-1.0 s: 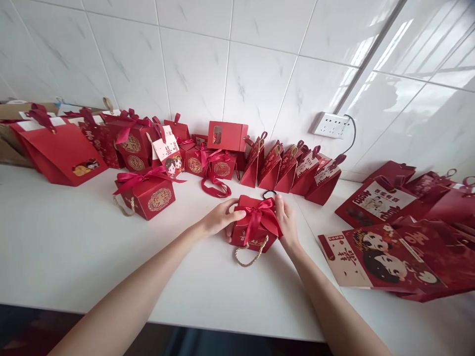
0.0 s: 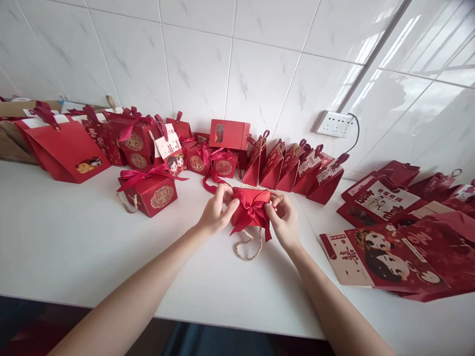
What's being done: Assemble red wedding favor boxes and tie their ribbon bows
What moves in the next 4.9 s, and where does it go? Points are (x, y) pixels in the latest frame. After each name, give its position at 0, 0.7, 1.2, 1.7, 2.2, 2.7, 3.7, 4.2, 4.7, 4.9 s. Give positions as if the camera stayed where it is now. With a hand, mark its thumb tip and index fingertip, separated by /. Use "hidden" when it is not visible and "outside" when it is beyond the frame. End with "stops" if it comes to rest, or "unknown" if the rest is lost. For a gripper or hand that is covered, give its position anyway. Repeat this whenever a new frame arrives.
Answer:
red favor box with ribbon bow and gold rope handles: (250, 210) (245, 207) (244, 203) (244, 202) (243, 200) (244, 203) (243, 202) (248, 204) stops
left hand: (238, 200)/(232, 199) (232, 190)/(224, 201) (229, 187)/(222, 198) (245, 201)/(234, 185) (243, 203)/(228, 182) (245, 202)/(231, 185) (245, 200)/(231, 185) (250, 204)/(233, 185) (234, 193)/(226, 203) (233, 192)/(224, 203)
right hand: (267, 202)/(273, 210) (264, 202)/(268, 214) (266, 202)/(273, 213) (263, 199)/(265, 206) (231, 218)/(235, 239) (222, 231)/(226, 244) (257, 231)/(266, 236) (262, 201)/(264, 213) (263, 204)/(265, 214) (263, 204)/(268, 215)

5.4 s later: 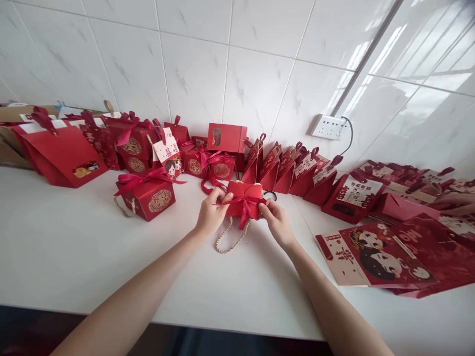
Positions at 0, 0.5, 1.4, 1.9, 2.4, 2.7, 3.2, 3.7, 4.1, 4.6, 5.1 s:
left hand: (231, 194)/(221, 204) (236, 212)/(238, 195) (242, 206)/(228, 181) unknown
right hand: (260, 202)/(263, 213) (262, 205)/(267, 215) (259, 204)/(261, 207) (243, 217)/(248, 227) (228, 230)/(232, 242) (222, 241)/(225, 251) (250, 207)/(250, 226) (243, 214)/(252, 227) (262, 203)/(265, 200) (258, 205)/(264, 212) (255, 205)/(261, 212)

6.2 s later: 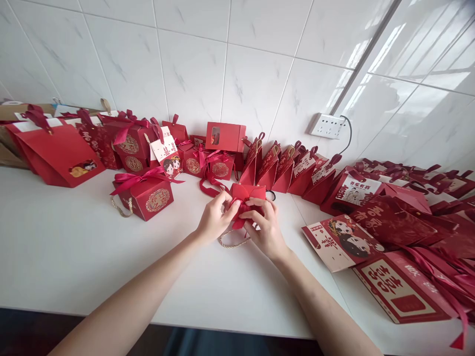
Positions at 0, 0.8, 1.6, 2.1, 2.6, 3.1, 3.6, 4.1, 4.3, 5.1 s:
red favor box with ribbon bow and gold rope handles: (248, 204) (235, 200) (242, 203) (243, 206) (246, 205) (246, 204) (243, 202) (242, 201) (242, 203) (248, 205)
left hand: (237, 201)/(229, 210) (240, 202)/(228, 179) (243, 210)/(233, 179) (240, 212)/(233, 178) (244, 217)/(235, 177) (244, 214)/(235, 188) (236, 198)/(231, 202) (232, 197)/(230, 199) (232, 196)/(229, 199) (245, 207)/(234, 190)
right hand: (246, 218)/(240, 217) (239, 222)/(236, 223) (261, 200)/(262, 210) (261, 202)/(262, 203) (263, 202)/(263, 206) (264, 200)/(265, 204) (259, 201)/(261, 208) (261, 200)/(261, 208) (263, 200)/(262, 209) (246, 211)/(261, 198)

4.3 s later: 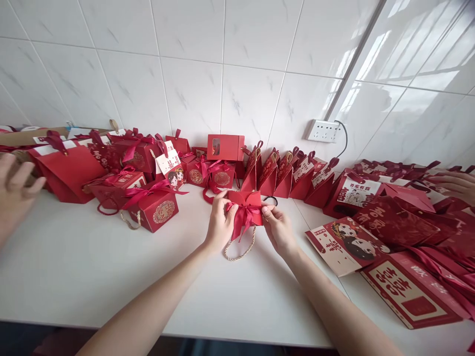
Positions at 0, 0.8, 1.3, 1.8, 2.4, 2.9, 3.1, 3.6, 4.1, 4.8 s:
left hand: (234, 204)/(232, 207) (247, 214)/(237, 197) (246, 211)/(232, 191) stops
right hand: (264, 206)/(264, 215) (249, 217)/(263, 204) (250, 220)/(258, 201) (251, 220)/(257, 202) (251, 220)/(257, 202) (251, 219)/(257, 202) (250, 219)/(256, 202) (251, 219)/(257, 202) (251, 220)/(257, 202) (255, 221)/(259, 202)

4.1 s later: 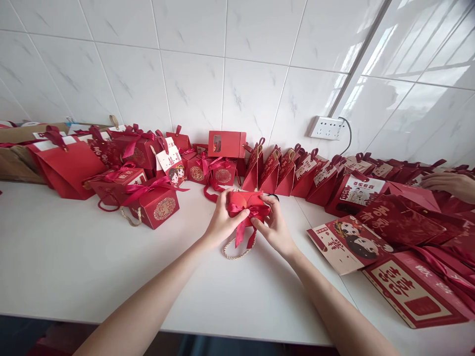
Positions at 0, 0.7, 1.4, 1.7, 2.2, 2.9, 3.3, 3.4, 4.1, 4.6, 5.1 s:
red favor box with ribbon bow and gold rope handles: (246, 209) (246, 209) (245, 208) (245, 208) (245, 208) (257, 203) (260, 201) (260, 201) (261, 201) (253, 207) (250, 213)
left hand: (248, 210)/(235, 190) (247, 209)/(234, 190) (246, 207)/(233, 189) (246, 206)/(233, 189) (247, 207)/(234, 189) (248, 216)/(238, 193) (252, 218)/(247, 224) (251, 218)/(249, 224) (257, 238)/(256, 247) (232, 191)/(228, 207) (237, 202)/(231, 212)
right hand: (252, 217)/(258, 199) (256, 219)/(260, 199) (258, 222)/(260, 201) (267, 206)/(262, 208) (262, 207)/(265, 201) (254, 220)/(274, 184) (258, 216)/(275, 186) (258, 216)/(274, 187) (259, 215)/(273, 188) (251, 226)/(262, 191) (263, 206)/(264, 214)

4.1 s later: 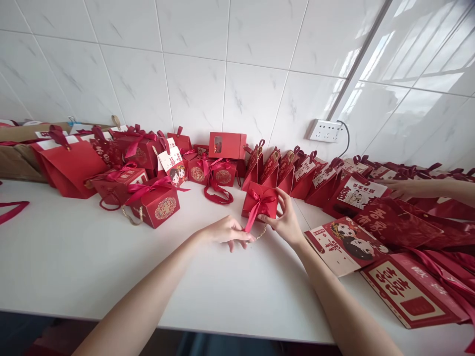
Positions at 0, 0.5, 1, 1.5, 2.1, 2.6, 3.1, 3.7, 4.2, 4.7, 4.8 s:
red favor box with ribbon bow and gold rope handles: (260, 202) (252, 208) (250, 214) (251, 213) (250, 213) (254, 223) (260, 219) (255, 225) (251, 224) (245, 234) (251, 232)
left hand: (256, 238)/(256, 246) (232, 192)/(228, 207) (237, 202)/(231, 212) (233, 202)/(231, 210) (238, 206)/(232, 214) (240, 203)/(237, 196) (222, 193)/(219, 180) (235, 196)/(234, 203) (230, 190)/(227, 194) (233, 203)/(224, 212) (234, 205)/(228, 216)
right hand: (259, 215)/(273, 189) (251, 225)/(262, 192) (263, 207)/(264, 214) (267, 206)/(269, 215) (252, 220)/(251, 207) (269, 202)/(264, 214) (299, 192)/(295, 191) (280, 206)/(288, 220) (294, 218)/(293, 230) (271, 214)/(279, 228) (272, 210)/(281, 222)

